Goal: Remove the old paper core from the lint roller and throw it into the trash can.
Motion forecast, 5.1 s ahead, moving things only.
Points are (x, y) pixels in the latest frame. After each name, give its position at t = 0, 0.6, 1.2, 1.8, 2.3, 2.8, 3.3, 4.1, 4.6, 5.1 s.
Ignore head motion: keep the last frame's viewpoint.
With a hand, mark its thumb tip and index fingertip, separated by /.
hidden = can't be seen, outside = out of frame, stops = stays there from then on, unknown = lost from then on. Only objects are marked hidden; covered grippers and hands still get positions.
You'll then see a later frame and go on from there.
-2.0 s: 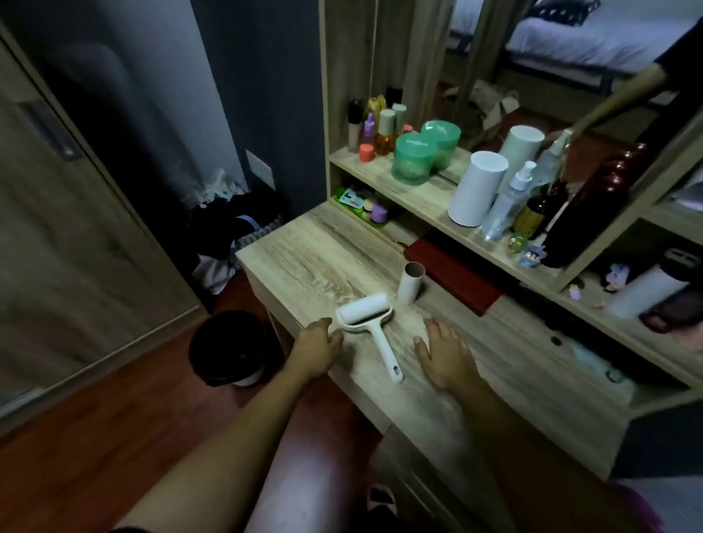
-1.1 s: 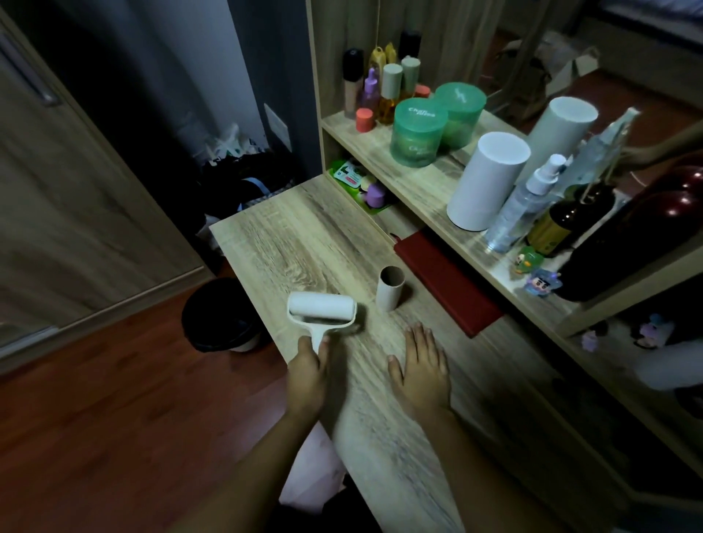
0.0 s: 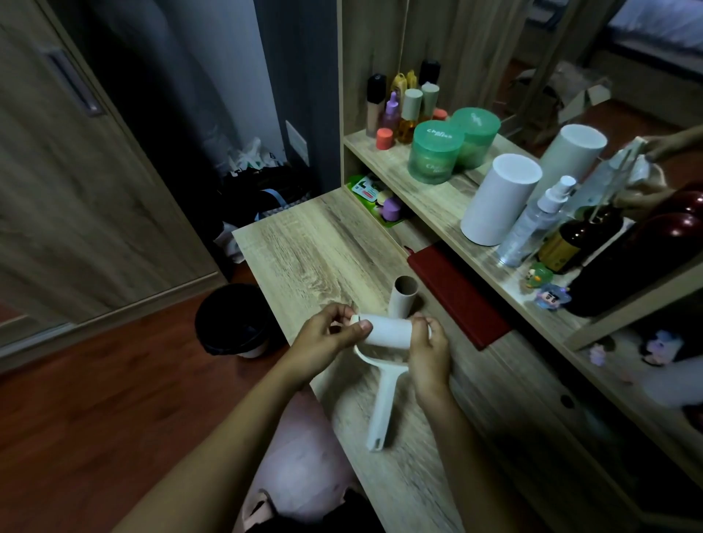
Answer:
white lint roller handle: (390, 376) (382, 376) (395, 396) (410, 399) (406, 407) stops
white paper roll: (387, 332) (388, 334) (385, 349) (380, 352) (358, 341) (367, 340) (334, 337) (393, 334) (423, 329) (361, 304)
round white end cap: hidden hidden hidden hidden hidden hidden (393, 339) (382, 348) stops
round white end cap: hidden hidden hidden hidden hidden hidden hidden hidden (365, 355) (330, 342)
left hand: (368, 326)/(358, 324) (362, 317)/(356, 309) (381, 342)/(367, 324) (372, 352)/(357, 342) (350, 342)/(334, 334) (356, 340)/(342, 327) (333, 334)/(307, 324) (359, 324)/(363, 311) (363, 377)/(370, 328) (310, 332)/(303, 297)
right hand: (417, 316)/(410, 316) (416, 321)/(410, 325) (409, 332)/(408, 340) (421, 344)/(409, 335) (419, 353)/(411, 346) (416, 328)/(412, 315) (392, 346)/(389, 316) (403, 314)/(406, 319) (436, 319)/(443, 326) (354, 293)/(360, 296)

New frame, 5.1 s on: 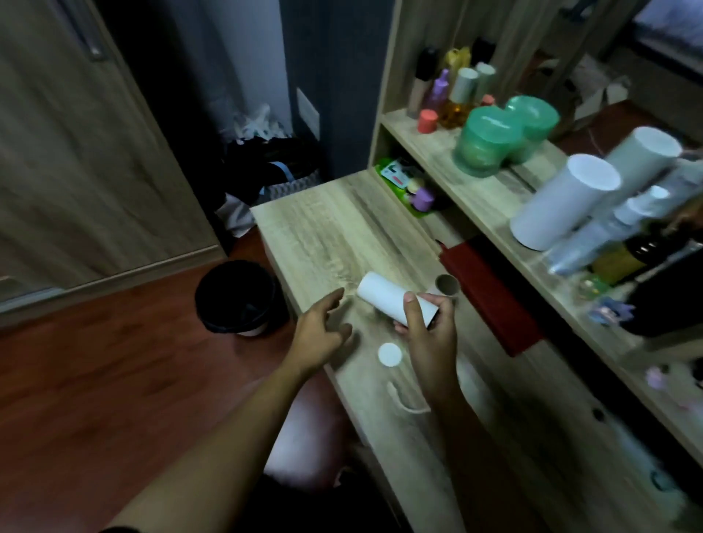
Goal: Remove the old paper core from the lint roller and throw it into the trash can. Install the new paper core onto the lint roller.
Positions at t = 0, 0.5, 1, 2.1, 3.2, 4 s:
white paper roll: (397, 300) (243, 262) (253, 305) (246, 312) stops
round white end cap: (371, 342) (332, 325) hidden hidden hidden (393, 353)
left hand: (342, 326)/(335, 288) (161, 257)/(162, 242) (195, 289)/(189, 287) (132, 195)/(126, 200) (274, 366)/(272, 335) (401, 357)/(393, 330)
right hand: (404, 293)/(410, 296) (208, 239)/(223, 241) (235, 288)/(243, 290) (174, 197)/(195, 195) (366, 356)/(398, 326) (423, 309)/(439, 283)

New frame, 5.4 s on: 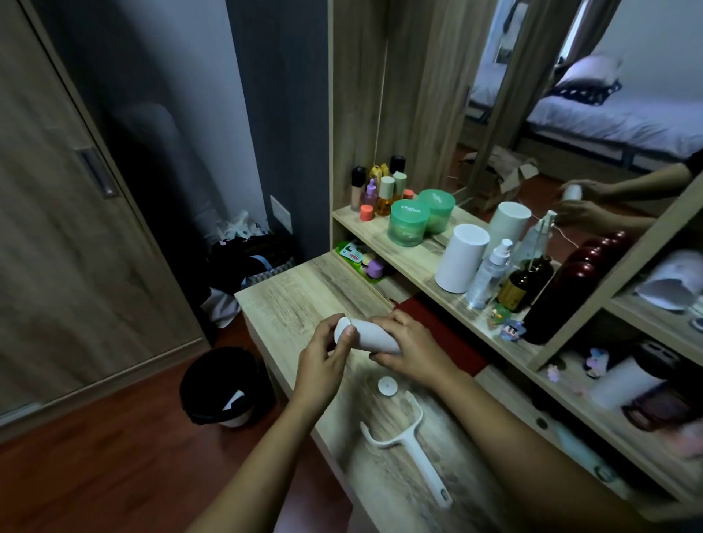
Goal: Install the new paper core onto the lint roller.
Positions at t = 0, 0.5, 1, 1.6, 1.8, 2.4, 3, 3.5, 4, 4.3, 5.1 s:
white lint roller handle: (408, 438) (408, 438) (408, 438) (408, 438) (408, 438) (408, 438) (408, 438) (403, 438) (389, 363) (382, 362) (365, 358)
white paper roll: (368, 335) (363, 336) (327, 337) (329, 321) (337, 321) (343, 315) (344, 325) (353, 335) (329, 347) (339, 355) (333, 334)
round white end cap: (387, 386) (387, 386) (383, 388) (374, 309) (371, 312) (374, 308) (373, 320) (368, 325) (344, 364) (348, 388) hidden
left hand: (349, 328)/(347, 315) (343, 328)/(327, 307) (295, 334)/(301, 331) (291, 313)/(309, 317) (302, 311)/(320, 316) (307, 311)/(324, 311) (325, 319)/(319, 325) (330, 333)/(336, 336) (316, 328)/(318, 326) (333, 335)/(335, 325) (348, 348)/(330, 311)
right hand: (370, 358)/(366, 320) (365, 363)/(367, 306) (384, 391)/(379, 375) (373, 320)/(373, 298) (373, 322)/(372, 294) (374, 320)/(372, 297) (377, 331)/(378, 313) (410, 417)/(417, 436) (380, 339)/(390, 360) (373, 341)/(382, 359) (364, 329)/(376, 352)

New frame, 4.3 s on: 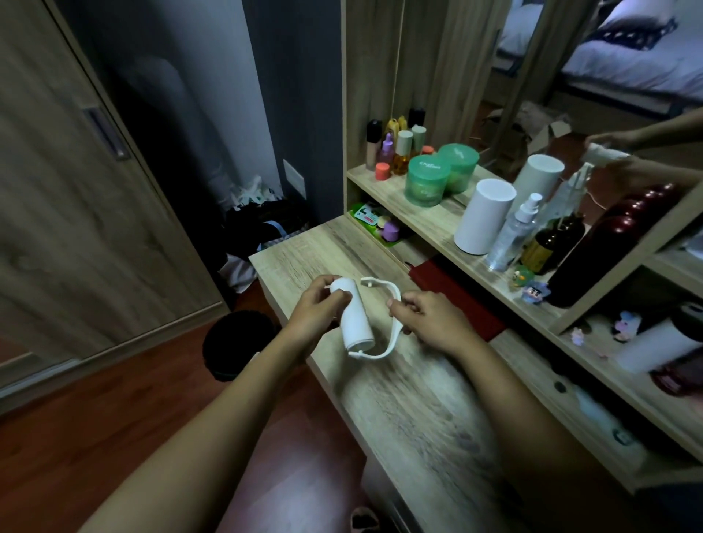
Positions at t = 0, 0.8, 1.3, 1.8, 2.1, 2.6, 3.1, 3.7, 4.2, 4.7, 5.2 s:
white lint roller handle: (397, 321) (378, 315) (375, 310) (376, 309) (373, 312) (368, 311) (361, 316) (375, 281) (217, 294) (145, 240) (137, 121)
white paper roll: (353, 314) (346, 293) (342, 288) (351, 285) (354, 286) (354, 280) (348, 276) (352, 247) (219, 254) (155, 214) (144, 115)
left hand: (346, 294)/(348, 284) (361, 307)/(343, 269) (357, 308)/(343, 269) (358, 306)/(342, 269) (356, 307)/(348, 267) (349, 300)/(344, 262) (348, 300)/(342, 254) (340, 297)/(339, 268) (140, 264)/(146, 236) (57, 239)/(49, 220) (89, 156)/(88, 153)
right hand: (387, 300)/(396, 319) (378, 288)/(390, 311) (377, 283)/(380, 303) (380, 286)/(381, 309) (376, 290)/(376, 311) (373, 290)/(372, 306) (362, 295)/(359, 299) (373, 269)/(370, 282) (245, 270)/(255, 293) (157, 242)/(176, 240) (150, 137)/(166, 143)

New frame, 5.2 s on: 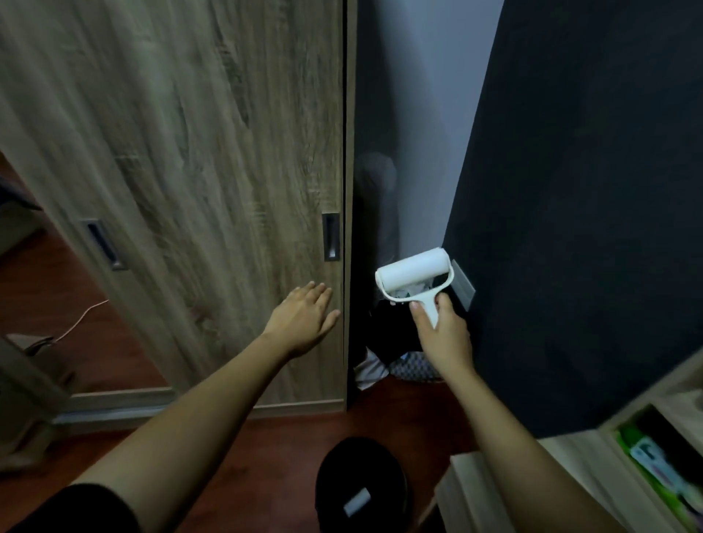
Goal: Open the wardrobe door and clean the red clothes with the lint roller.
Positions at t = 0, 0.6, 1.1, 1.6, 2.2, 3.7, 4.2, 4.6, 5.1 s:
white lint roller handle: (427, 299) (389, 241) (371, 230) (310, 207) (264, 201) (245, 224) (147, 127) (109, 188) (121, 162)
white paper roll: (414, 269) (380, 219) (363, 209) (297, 190) (248, 186) (229, 207) (117, 102) (83, 172) (100, 144)
wooden sliding wardrobe door: (220, 209) (258, 184) (261, 191) (170, 192) (35, 199) outside stops
red polo shirt: hidden hidden hidden hidden (173, 140) (142, 147) (122, 143) (103, 127) (91, 112)
left hand: (340, 308)/(327, 285) (327, 247)/(331, 247) (325, 246)/(331, 242) (245, 252)/(235, 257) (162, 251)/(164, 247) (55, 135)/(59, 152) (22, 111)/(12, 136) (18, 114)/(28, 144) (22, 115)/(24, 147)
right hand: (415, 301)/(424, 306) (378, 240)/(388, 248) (359, 228)/(370, 234) (299, 208)/(309, 215) (255, 206)/(264, 213) (236, 235)/(238, 237) (140, 134)/(137, 133) (103, 195)/(106, 190) (108, 170)/(123, 189)

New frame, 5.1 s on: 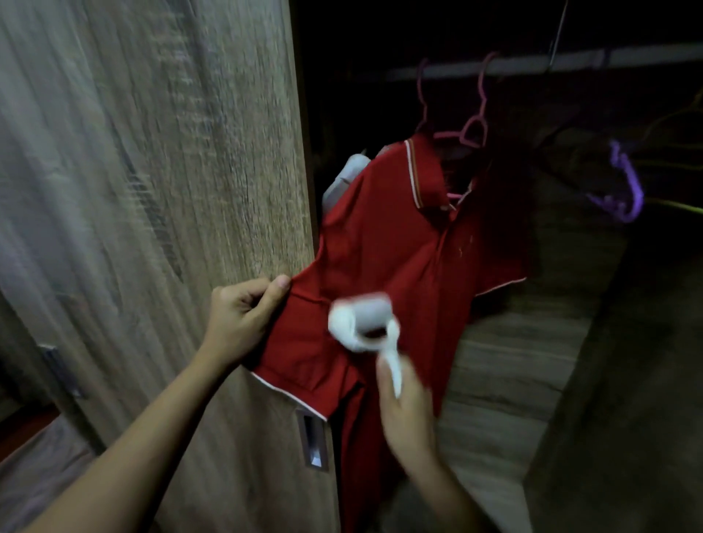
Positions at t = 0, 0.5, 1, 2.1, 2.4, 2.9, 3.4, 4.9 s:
white lint roller handle: (389, 347) (404, 345) (420, 291) (440, 276) (403, 359) (411, 371) (393, 377) (409, 357)
white paper roll: (364, 313) (381, 316) (396, 256) (416, 245) (383, 331) (390, 350) (371, 352) (392, 341)
red polo shirt: (390, 286) (392, 281) (391, 296) (398, 293) (407, 288) (411, 279) (417, 286) (415, 278)
right hand: (377, 371)/(379, 388) (397, 351)/(396, 362) (408, 322)/(406, 331) (433, 284)/(429, 294) (398, 373)/(396, 383) (407, 377)/(409, 385) (391, 388)/(384, 381) (410, 368)/(406, 377)

